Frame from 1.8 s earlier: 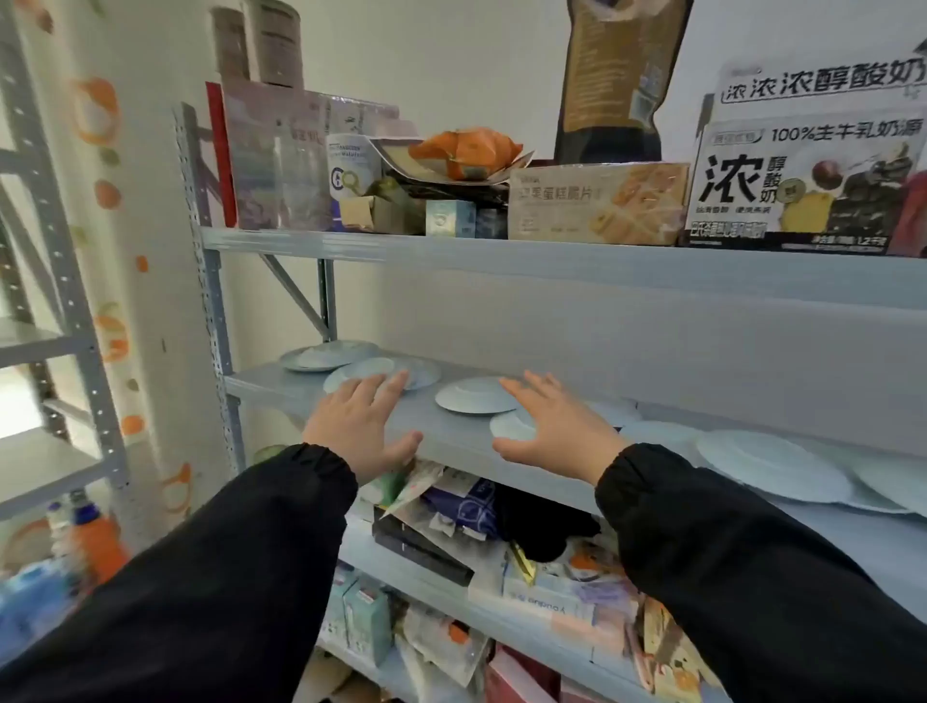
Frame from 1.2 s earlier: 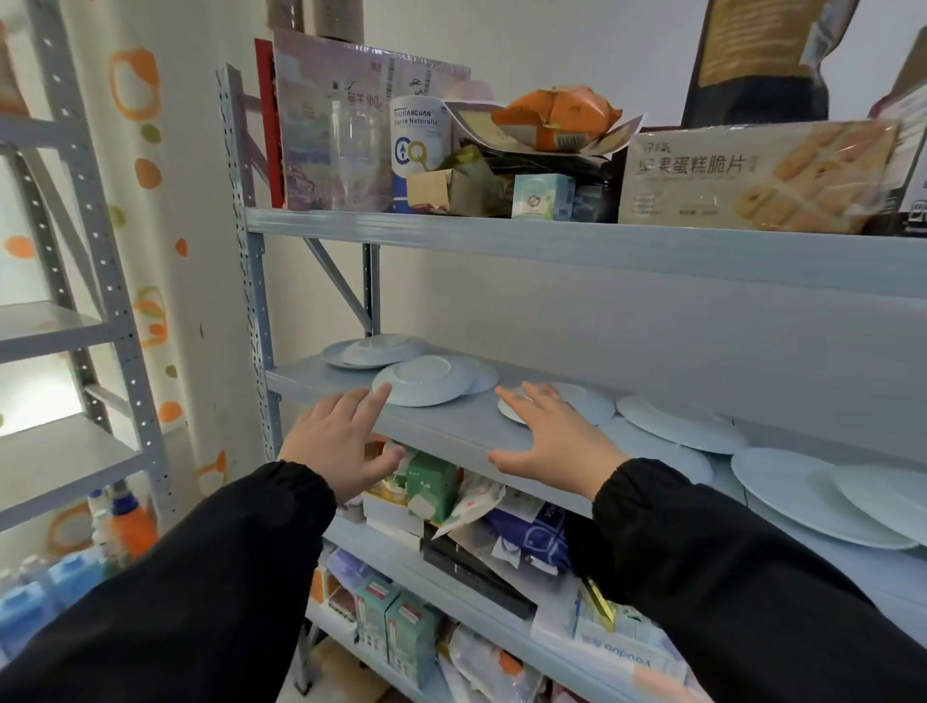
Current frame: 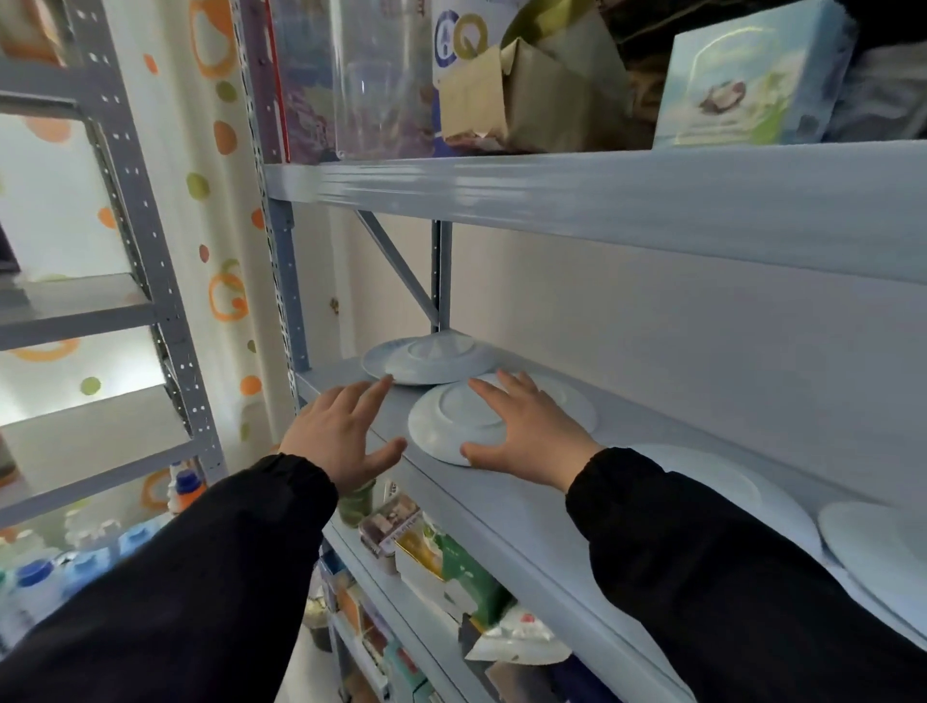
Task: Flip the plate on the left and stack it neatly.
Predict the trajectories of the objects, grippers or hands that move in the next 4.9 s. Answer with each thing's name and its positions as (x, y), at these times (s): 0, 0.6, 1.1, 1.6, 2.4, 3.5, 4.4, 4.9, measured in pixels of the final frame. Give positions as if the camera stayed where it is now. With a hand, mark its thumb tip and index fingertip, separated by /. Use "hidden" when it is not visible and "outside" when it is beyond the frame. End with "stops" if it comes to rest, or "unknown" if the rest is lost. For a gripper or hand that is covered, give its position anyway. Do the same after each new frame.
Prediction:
pale blue-white plate: (439, 357) (439, 357) (439, 357) (437, 356) (382, 346) (355, 335) stops
pale blue-white plate: (468, 420) (468, 420) (468, 420) (468, 420) (468, 420) (468, 420) (468, 414) (454, 448)
left hand: (403, 436)/(385, 368) (369, 381)/(363, 328) (413, 379)/(421, 333) (419, 377)/(430, 351) (349, 357)/(353, 358) (386, 363)/(384, 316) (446, 470)/(475, 403) (415, 502)/(449, 442)
right hand: (462, 446)/(472, 375) (405, 401)/(428, 347) (433, 398)/(454, 345) (427, 400)/(444, 346) (418, 399)/(435, 341) (424, 403)/(444, 348) (485, 412)/(520, 354) (478, 412)/(506, 356)

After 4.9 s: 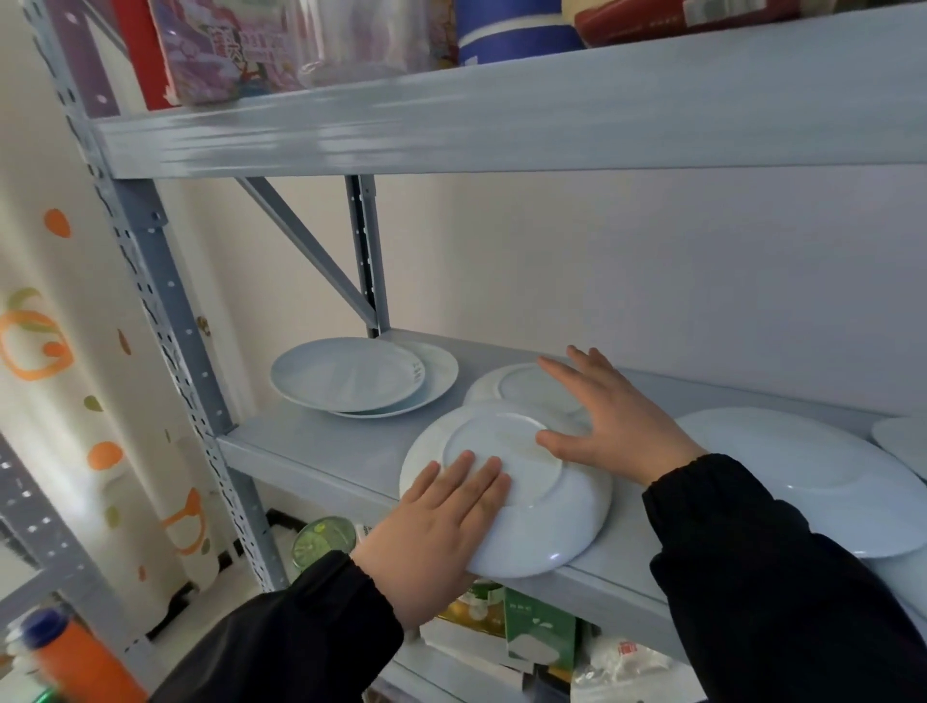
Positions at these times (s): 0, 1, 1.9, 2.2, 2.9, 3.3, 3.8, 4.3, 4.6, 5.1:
pale blue-white plate: (505, 486) (404, 384) (398, 332) (398, 354) stops
pale blue-white plate: (527, 393) (527, 393) (527, 393) (527, 393) (527, 393) (527, 393) (527, 393) (497, 415) (478, 442) (460, 486)
left hand: (482, 573)/(500, 481) (341, 393)/(362, 356) (367, 352)/(365, 340) (364, 370)/(349, 354) (379, 361)/(379, 352) (439, 386)/(440, 354) (450, 445)/(451, 405) (425, 460)/(423, 425) (415, 458)/(411, 427) (412, 455)/(409, 425)
right hand: (540, 435)/(541, 354) (515, 414)/(517, 328) (468, 414)/(465, 339) (473, 408)/(472, 331) (482, 403)/(484, 337) (493, 411)/(496, 343) (511, 451)/(526, 388) (490, 477)/(510, 404) (480, 511)/(494, 424) (472, 557)/(467, 466)

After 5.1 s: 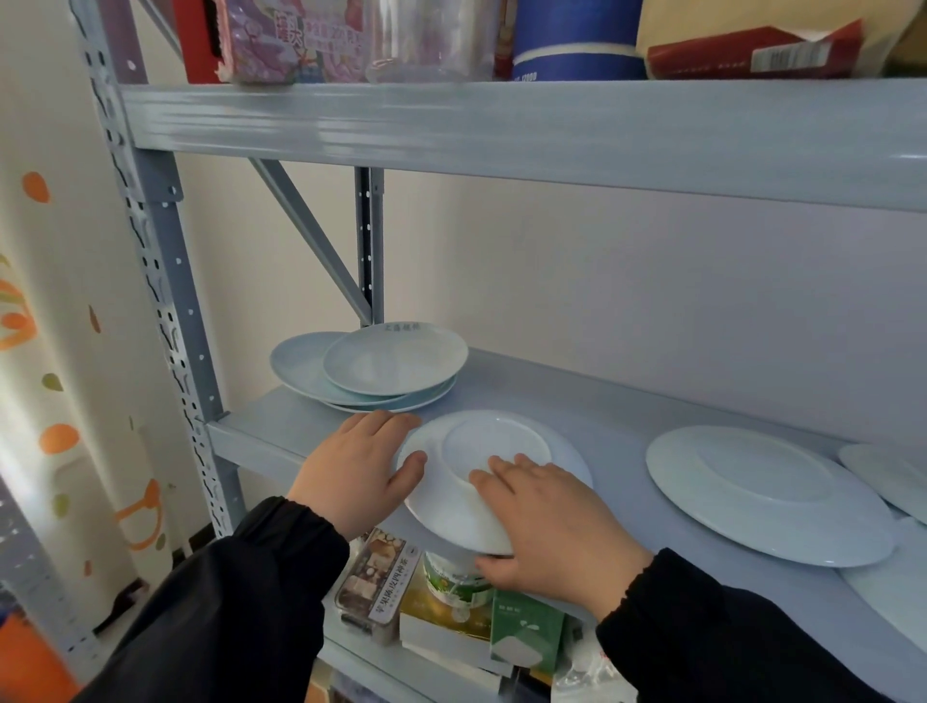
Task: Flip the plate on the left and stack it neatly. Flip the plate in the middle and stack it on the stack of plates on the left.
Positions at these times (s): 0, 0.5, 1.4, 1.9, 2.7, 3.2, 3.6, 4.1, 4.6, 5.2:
pale blue-white plate: (494, 478) (487, 492) (407, 301) (358, 341) (372, 354) stops
pale blue-white plate: (769, 493) (769, 493) (769, 493) (769, 493) (769, 493) (769, 493) (769, 493) (769, 493) (807, 490) (786, 443)
left hand: (420, 451)/(414, 422) (400, 434)/(398, 410) (311, 423)/(299, 393) (288, 441)/(283, 417) (305, 435)/(301, 413) (370, 408)/(364, 384) (511, 408)/(500, 388) (745, 471)/(722, 442) (864, 579)/(819, 479) (771, 480)/(763, 425)
right hand: (475, 554)/(471, 465) (487, 555)/(464, 472) (472, 300)/(462, 313) (398, 352)/(392, 339) (349, 359)/(379, 355) (411, 358)/(434, 340) (559, 380)/(577, 358) (788, 454)/(803, 410) (900, 520)/(880, 459) outside/(909, 438)

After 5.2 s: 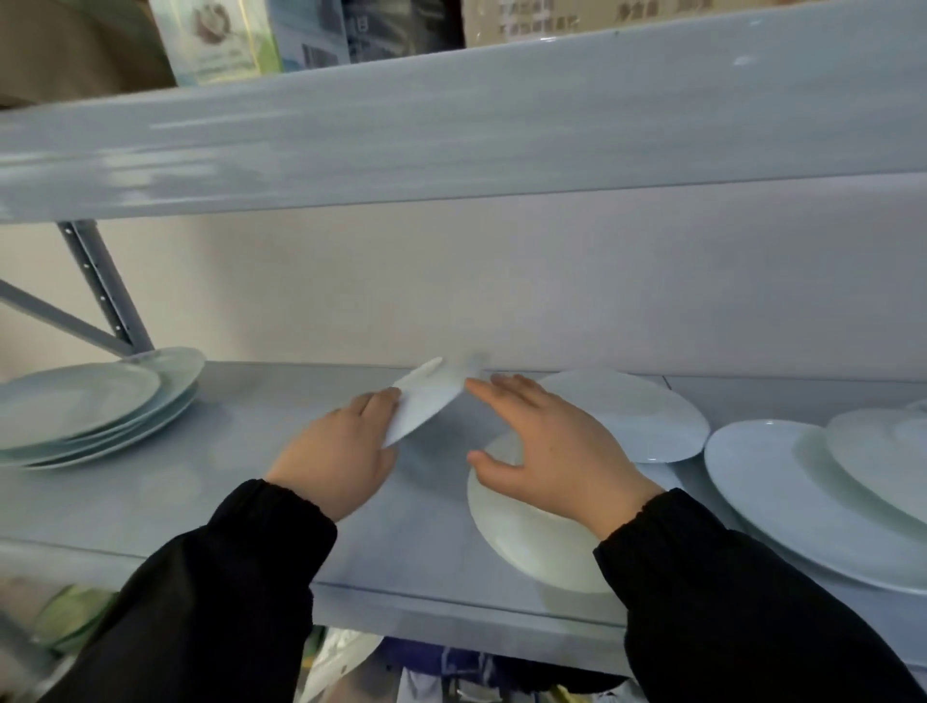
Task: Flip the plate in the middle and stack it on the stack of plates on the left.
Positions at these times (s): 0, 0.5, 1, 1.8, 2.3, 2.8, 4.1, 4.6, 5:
pale blue-white plate: (423, 399) (372, 413) (362, 436) stops
pale blue-white plate: (623, 415) (623, 415) (623, 415) (623, 415) (617, 411) (586, 406) (401, 407) (394, 412) (394, 412)
left hand: (390, 438)/(394, 389) (318, 428)/(323, 413) (327, 427)/(330, 408) (376, 467)/(393, 452) (365, 486)/(386, 468) (290, 461)/(311, 446) (257, 446)/(286, 429) stops
right hand: (474, 452)/(469, 376) (479, 447)/(475, 392) (488, 457)/(489, 429) (542, 439)/(544, 420) (513, 425)/(563, 394) (523, 411)/(524, 398) (453, 421)/(451, 376) (417, 407)/(442, 376) (409, 407)/(437, 376)

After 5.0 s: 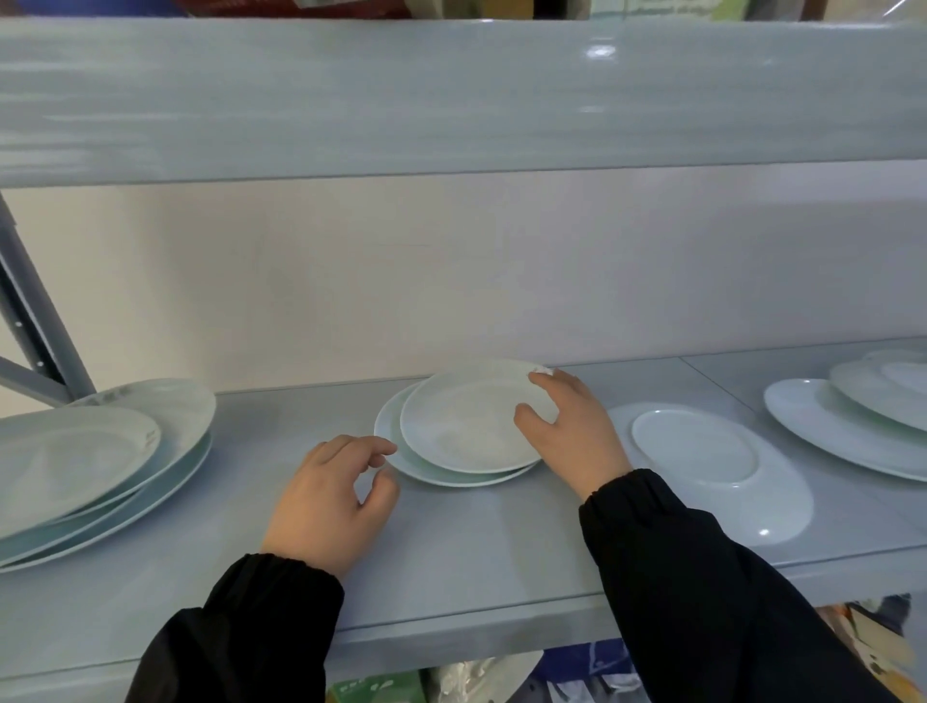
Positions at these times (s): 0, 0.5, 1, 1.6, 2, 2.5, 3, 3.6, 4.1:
pale blue-white plate: (707, 468) (707, 468) (707, 468) (712, 492) (704, 512) (634, 402) (440, 341) (399, 409) (434, 409)
left hand: (383, 473)/(394, 451) (411, 478)/(420, 457) (681, 503)/(688, 467) (808, 600)/(732, 491) (733, 567)/(741, 478) (596, 425)/(608, 366) (401, 382)/(400, 353) (362, 438)/(314, 398) (382, 409)/(338, 364)
right hand: (521, 405)/(530, 373) (612, 424)/(600, 399) (757, 420)/(732, 408) (754, 433)/(728, 419) (769, 432)/(728, 415) (760, 353)/(729, 326) (630, 435)/(610, 402) (622, 450)/(598, 423) (626, 452)/(603, 426)

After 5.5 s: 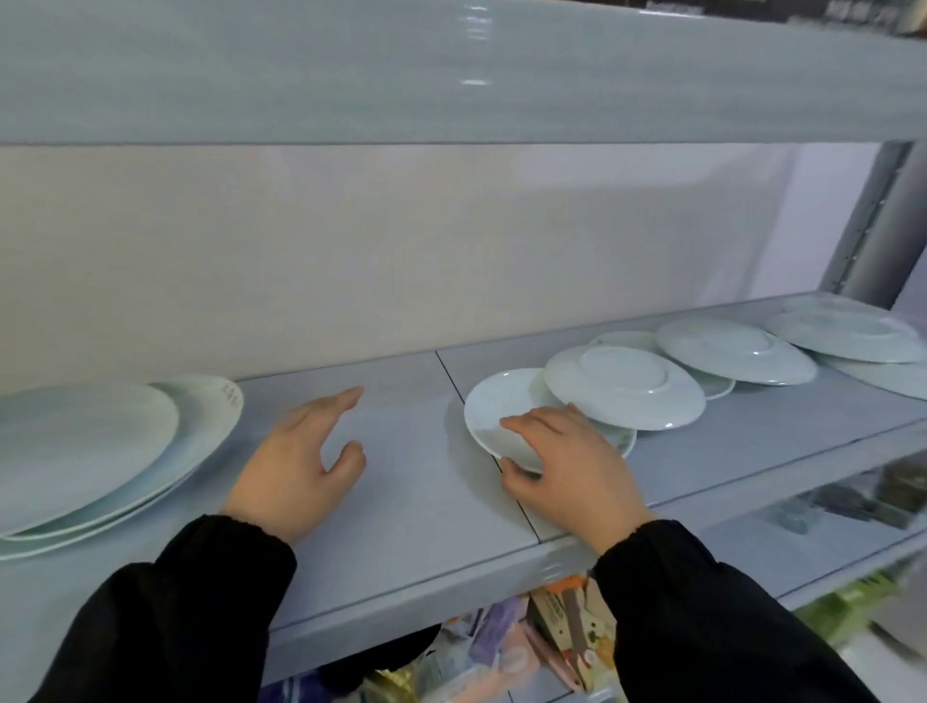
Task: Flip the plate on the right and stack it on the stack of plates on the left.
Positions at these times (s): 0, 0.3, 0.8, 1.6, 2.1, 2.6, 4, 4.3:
pale blue-white plate: (539, 420) (532, 420) (440, 424) (423, 431) stops
pale blue-white plate: (624, 384) (624, 384) (624, 384) (624, 384) (610, 390) (593, 452) (496, 388) (478, 400)
left hand: (357, 441)/(361, 386) (348, 445)/(356, 391) (357, 450)/(368, 397) (348, 463)/(361, 413) (359, 468)/(356, 423) (367, 465)/(363, 421) (353, 453)/(354, 408) (354, 452)/(353, 406)
right hand: (512, 464)/(509, 429) (516, 473)/(499, 467) (482, 471)/(468, 439) (503, 457)/(505, 404) (611, 442)/(610, 384) (589, 551)/(588, 446) (553, 398)/(544, 359) (532, 407)/(530, 365)

